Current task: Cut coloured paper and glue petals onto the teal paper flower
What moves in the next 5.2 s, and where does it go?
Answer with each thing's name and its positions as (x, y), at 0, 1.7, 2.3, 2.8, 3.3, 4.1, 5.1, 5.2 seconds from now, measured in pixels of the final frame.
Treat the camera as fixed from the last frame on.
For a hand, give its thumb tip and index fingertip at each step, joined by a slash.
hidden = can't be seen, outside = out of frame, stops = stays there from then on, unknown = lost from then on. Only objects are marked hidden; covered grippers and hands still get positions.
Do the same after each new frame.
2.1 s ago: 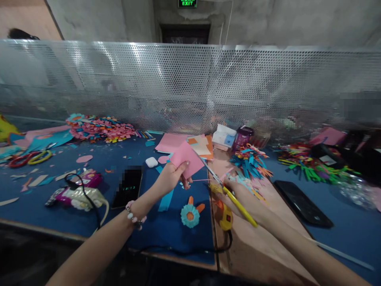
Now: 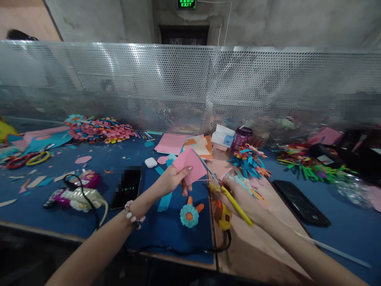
yellow-handled scissors: (224, 189) hidden (245, 172) (245, 173) (245, 174) (248, 172) (249, 175) (249, 175)
small pink paper sheet: (190, 166) (180, 159) (180, 159) (180, 159) (180, 159) (175, 163) (181, 151) (182, 151)

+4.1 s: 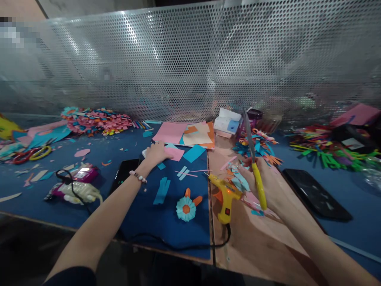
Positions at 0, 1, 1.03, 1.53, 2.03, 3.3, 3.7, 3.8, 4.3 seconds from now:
yellow-handled scissors: (254, 163) (254, 167) (254, 166) (240, 176) (238, 178) (233, 201) (231, 201) (230, 201) (257, 191)
small pink paper sheet: (174, 153) (178, 141) (178, 141) (181, 140) (187, 145) hidden outside (137, 274) (189, 155)
left hand: (173, 157)/(165, 146) (178, 145)/(176, 133) (178, 144)/(176, 133) (177, 141)/(174, 140) (183, 146)/(179, 144) unknown
right hand: (239, 167)/(248, 167) (243, 164)/(247, 174) (242, 164)/(246, 175) (233, 174)/(238, 182) (233, 179)/(241, 190) (236, 206)/(238, 199) (235, 208)/(238, 201) (235, 209)/(239, 204) (242, 193)/(249, 195)

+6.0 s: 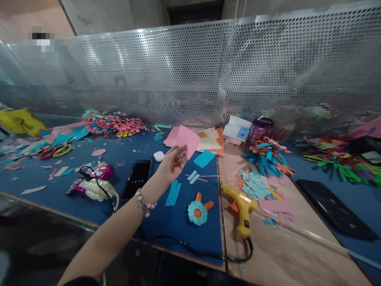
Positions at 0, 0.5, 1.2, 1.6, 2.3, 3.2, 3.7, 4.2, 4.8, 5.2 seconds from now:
small pink paper sheet: (187, 141) (193, 149) (197, 153) (197, 153) (198, 155) (198, 155) (198, 154) (197, 154) (200, 156) (200, 156)
left hand: (184, 149)/(180, 147) (191, 150)/(186, 147) (190, 152)/(189, 157) (190, 153)/(189, 158) (191, 154)/(190, 156) (190, 154)/(188, 157) (190, 153)/(189, 157) (190, 153)/(187, 159) (194, 154)/(191, 162) (193, 154)/(191, 162)

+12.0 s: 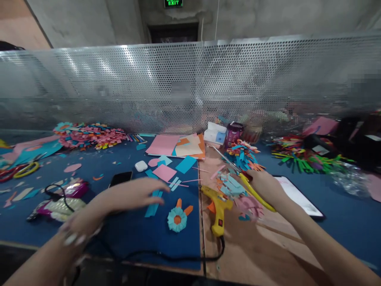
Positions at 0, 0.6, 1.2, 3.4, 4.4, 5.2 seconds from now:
yellow-handled scissors: (241, 175) (241, 177) (242, 180) (242, 180) hidden (238, 188)
thin pink paper strip: (201, 169) (201, 169) (201, 169) hidden (206, 166) (179, 168)
right hand: (246, 176)/(247, 181) (236, 178)/(245, 186) (242, 180)/(247, 185) (238, 179)/(246, 185) unknown

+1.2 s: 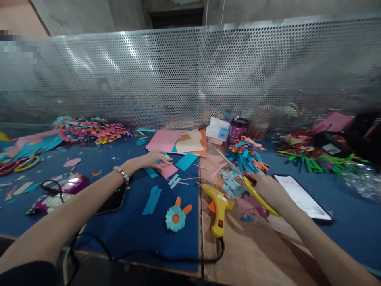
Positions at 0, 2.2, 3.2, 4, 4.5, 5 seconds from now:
yellow-handled scissors: (245, 179) (244, 179) hidden (240, 187) (240, 187) hidden
thin pink paper strip: (201, 167) hidden (206, 163) (178, 166) (172, 163) (170, 155)
thin pink paper strip: (190, 178) (190, 178) (190, 178) (190, 178) (191, 178) (176, 143)
left hand: (164, 171)/(172, 165) (199, 189)/(209, 188) (204, 165)/(203, 165) (181, 164)/(182, 164) (175, 160)/(175, 159) (167, 152)/(170, 150)

